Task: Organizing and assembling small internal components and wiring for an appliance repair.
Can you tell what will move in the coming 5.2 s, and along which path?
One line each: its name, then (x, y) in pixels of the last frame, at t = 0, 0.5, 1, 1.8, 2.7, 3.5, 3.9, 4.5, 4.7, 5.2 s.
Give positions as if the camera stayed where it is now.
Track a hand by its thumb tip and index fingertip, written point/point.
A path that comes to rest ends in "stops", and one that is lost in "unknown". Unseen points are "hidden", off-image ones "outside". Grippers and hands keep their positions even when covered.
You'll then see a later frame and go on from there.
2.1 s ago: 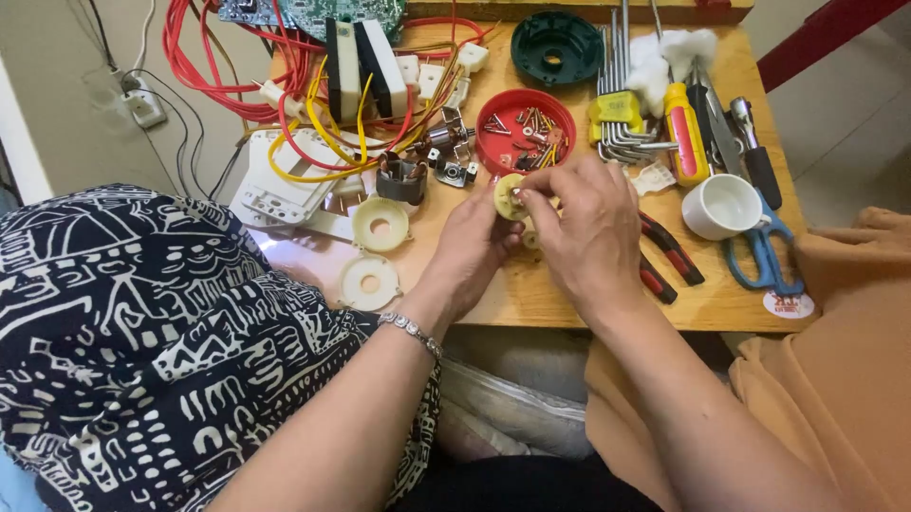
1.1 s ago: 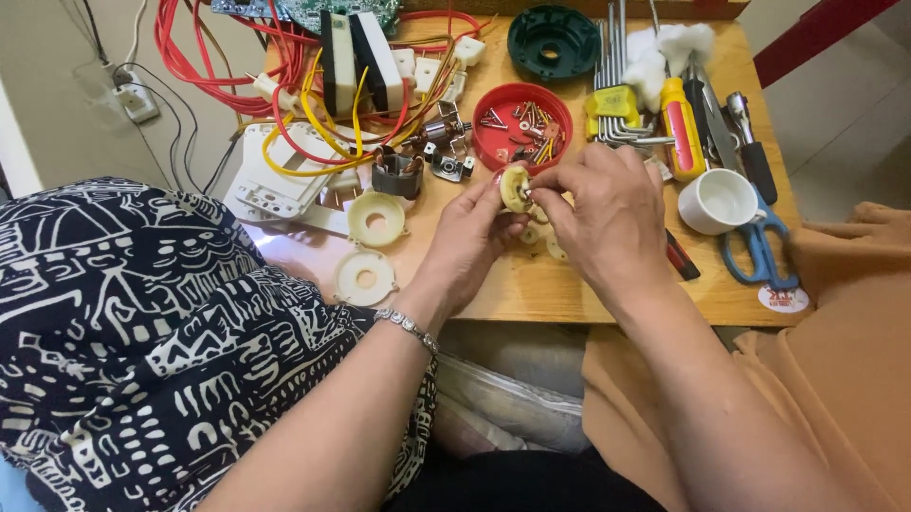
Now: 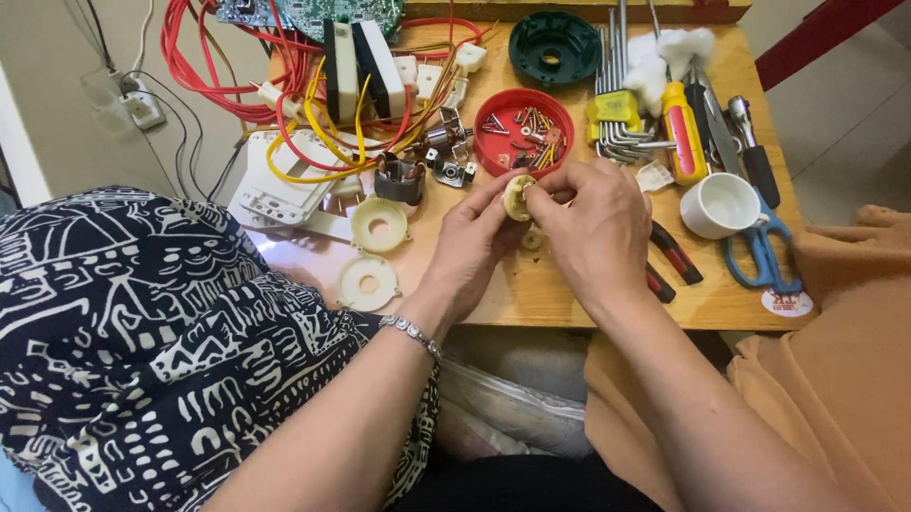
left hand: (512, 192)/(520, 171) (507, 187)/(517, 175) (513, 184)/(528, 183) (512, 187)/(523, 176) (502, 172)/(526, 176) (513, 181)/(532, 181) (501, 177)/(512, 167) (498, 177)/(515, 171) (508, 182)/(516, 168) (481, 169)/(507, 168)
right hand: (532, 190)/(542, 195) (528, 189)/(532, 191) (532, 185)/(539, 179) (521, 195)/(527, 191) (545, 190)/(548, 183) (542, 189)/(550, 189) (520, 203)/(524, 202) (521, 202)/(529, 203) (521, 204)/(529, 206) (560, 184)/(559, 174)

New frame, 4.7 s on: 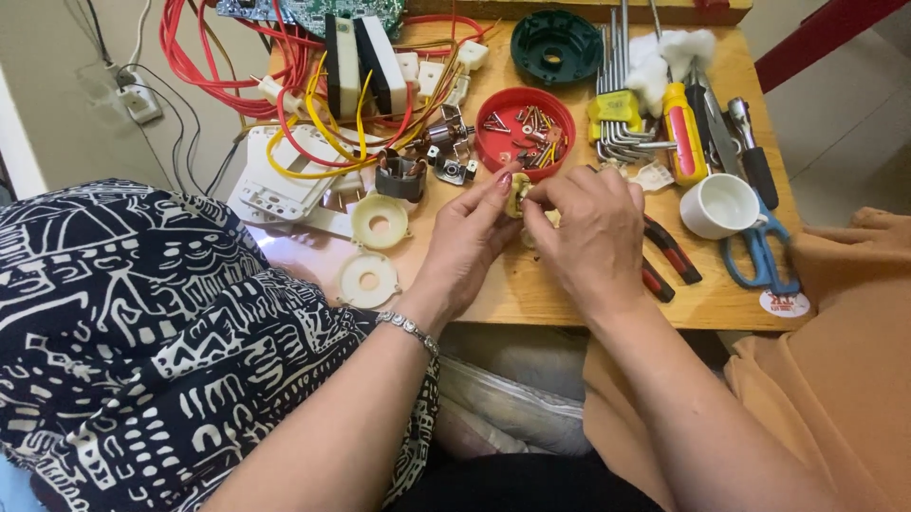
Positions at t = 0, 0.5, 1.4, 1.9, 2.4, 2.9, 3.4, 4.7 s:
pale yellow plastic gear carrier disc: (517, 193) (509, 187) (502, 178) (514, 181) (510, 183) (513, 184) (520, 187) (512, 186)
small dirty cotton scrap: hidden (549, 172) (595, 170) (615, 164) (608, 152) (534, 158) (524, 167) (520, 175)
left hand: (510, 178)/(517, 165) (483, 165)/(508, 165) (470, 161)/(496, 174) (490, 172)/(514, 175) (482, 168)/(503, 172) (493, 171)/(502, 163) (512, 182)/(510, 164) (508, 183)/(501, 163)
right hand: (522, 200)/(530, 203) (561, 181)/(561, 171) (605, 173)/(596, 157) (633, 161)/(632, 160) (627, 159)/(624, 136) (553, 166)/(545, 140) (539, 178)/(533, 167) (532, 178)/(529, 183)

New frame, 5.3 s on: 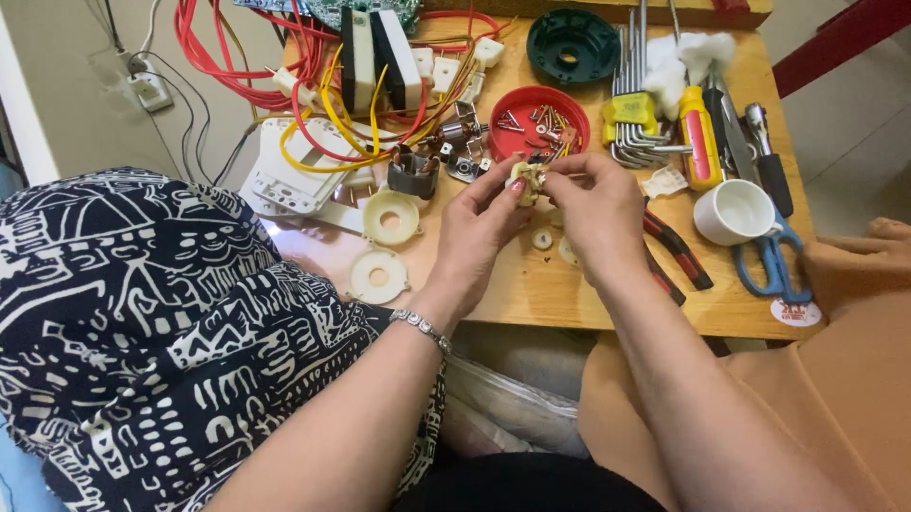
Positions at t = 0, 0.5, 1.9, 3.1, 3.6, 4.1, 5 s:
pale yellow plastic gear carrier disc: (525, 183) (528, 187) (527, 185) (524, 194) (530, 200) (536, 200) (539, 204)
small dirty cotton scrap: (538, 174) (539, 183) (553, 169) (523, 169) (527, 167) (558, 186) (543, 187)
left hand: (522, 183)/(515, 158) (526, 185)/(521, 161) (510, 174)/(517, 164) (508, 173)/(522, 175) (523, 185)/(532, 180) stops
right hand: (549, 182)/(553, 171) (547, 184)/(550, 174) (564, 176)/(562, 167) (535, 182)/(531, 172) (538, 176)/(535, 168) (573, 156)/(572, 129) (558, 186)/(547, 174)

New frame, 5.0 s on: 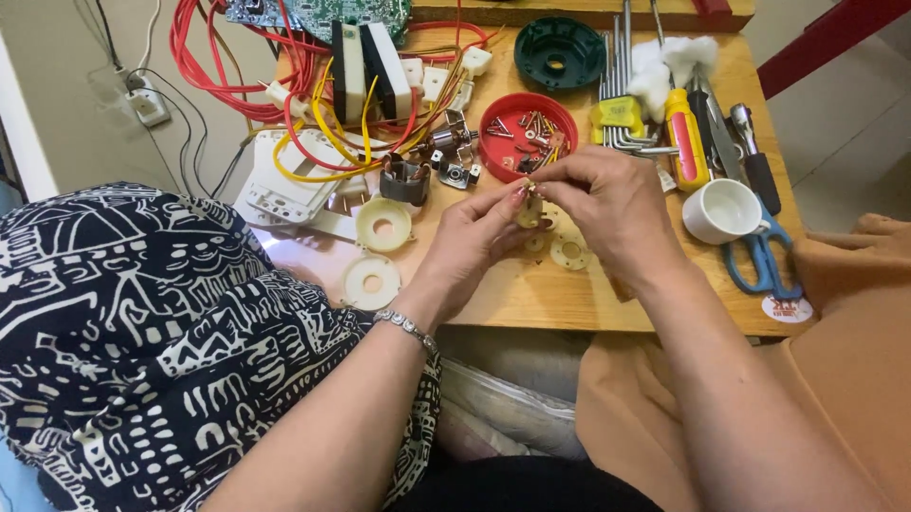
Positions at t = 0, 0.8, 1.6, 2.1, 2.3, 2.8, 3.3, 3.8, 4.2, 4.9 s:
pale yellow plastic gear carrier disc: (528, 208) (533, 201) (522, 197) (525, 197) (522, 197) (525, 196) (512, 188) stops
small dirty cotton scrap: (531, 191) (534, 174) (553, 180) (541, 173) (535, 179) (538, 179) (546, 182) (537, 193) (532, 195) (524, 200)
left hand: (521, 193)/(526, 183) (520, 189)/(520, 179) (502, 184)/(512, 174) (508, 184)/(512, 173) (508, 187)/(510, 176) (513, 186)/(512, 174) (489, 180)/(503, 173) (492, 180)/(499, 168) (501, 187)/(505, 167) (506, 191)/(504, 169)
right hand: (545, 189)/(535, 178) (550, 181)/(537, 162) (568, 180)/(563, 166) (555, 179)/(552, 170) (542, 183)/(546, 179) (544, 185)/(550, 177) (554, 182)/(557, 173) (549, 200)/(553, 193) (541, 196)/(549, 189) (538, 198)/(528, 188)

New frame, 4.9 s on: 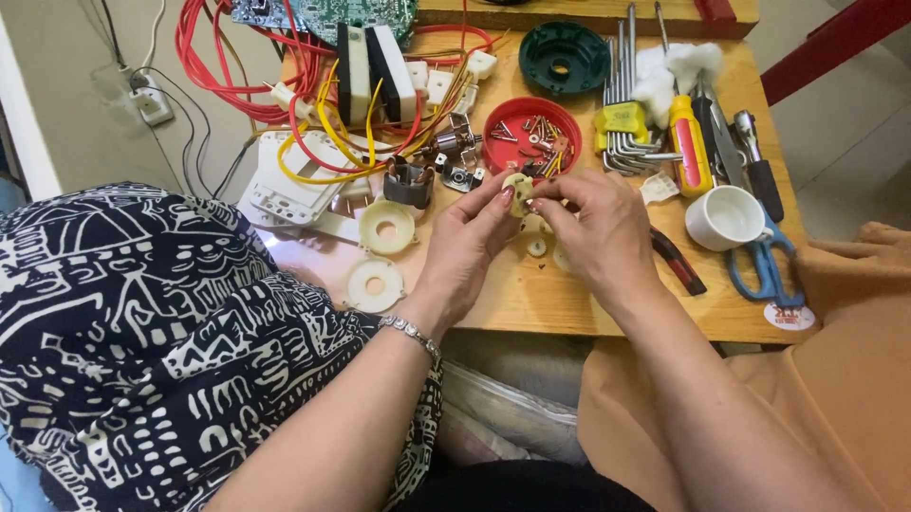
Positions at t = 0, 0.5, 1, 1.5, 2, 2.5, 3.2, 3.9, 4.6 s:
left hand: (510, 196)/(508, 173) (502, 188)/(502, 167) (494, 186)/(491, 162) (499, 187)/(493, 163) (486, 180)/(487, 163) (498, 185)/(493, 161) (502, 192)/(495, 165) (511, 194)/(502, 161) (519, 197)/(514, 168)
right hand: (542, 203)/(532, 193) (521, 205)/(517, 196) (538, 196)/(537, 191) (520, 208)/(522, 202) (524, 207)/(524, 200) (523, 207)/(523, 203) (528, 206)/(529, 204) (537, 203)/(531, 191) (532, 215)/(538, 192)

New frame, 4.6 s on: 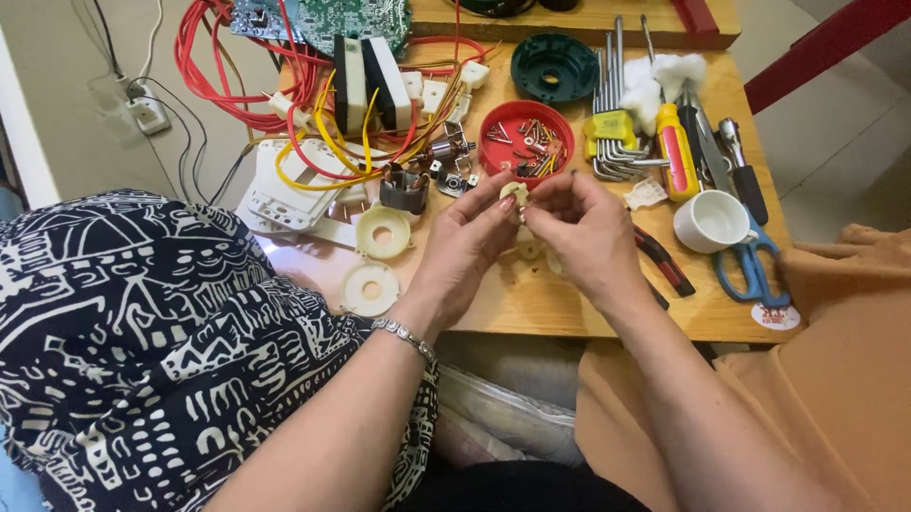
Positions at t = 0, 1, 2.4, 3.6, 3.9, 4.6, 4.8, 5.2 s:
pale yellow plastic gear carrier disc: (514, 198) (509, 229) hidden (488, 227) stops
small dirty cotton scrap: (524, 212) (625, 191) (627, 162) stops
white cotton wad: (656, 82) (656, 82) (656, 82) (641, 93) (644, 91) (636, 100) (639, 99) (642, 105)
yellow and red screwdriver: (675, 148) (675, 148) (656, 75) (616, 65) stops
left hand: (513, 202)/(508, 174) (496, 217)/(513, 195) (573, 153)/(593, 130) (599, 136)/(612, 118) (633, 127)/(613, 127) (604, 123)/(599, 125) (612, 138)/(603, 131) (625, 137)/(615, 136)
right hand: (525, 220)/(531, 197) (653, 148)/(635, 176) (650, 123)/(630, 112) (677, 99)/(670, 83) (675, 108)/(691, 74) (626, 141)/(623, 127) (636, 136)/(629, 124) (660, 132)/(654, 127)

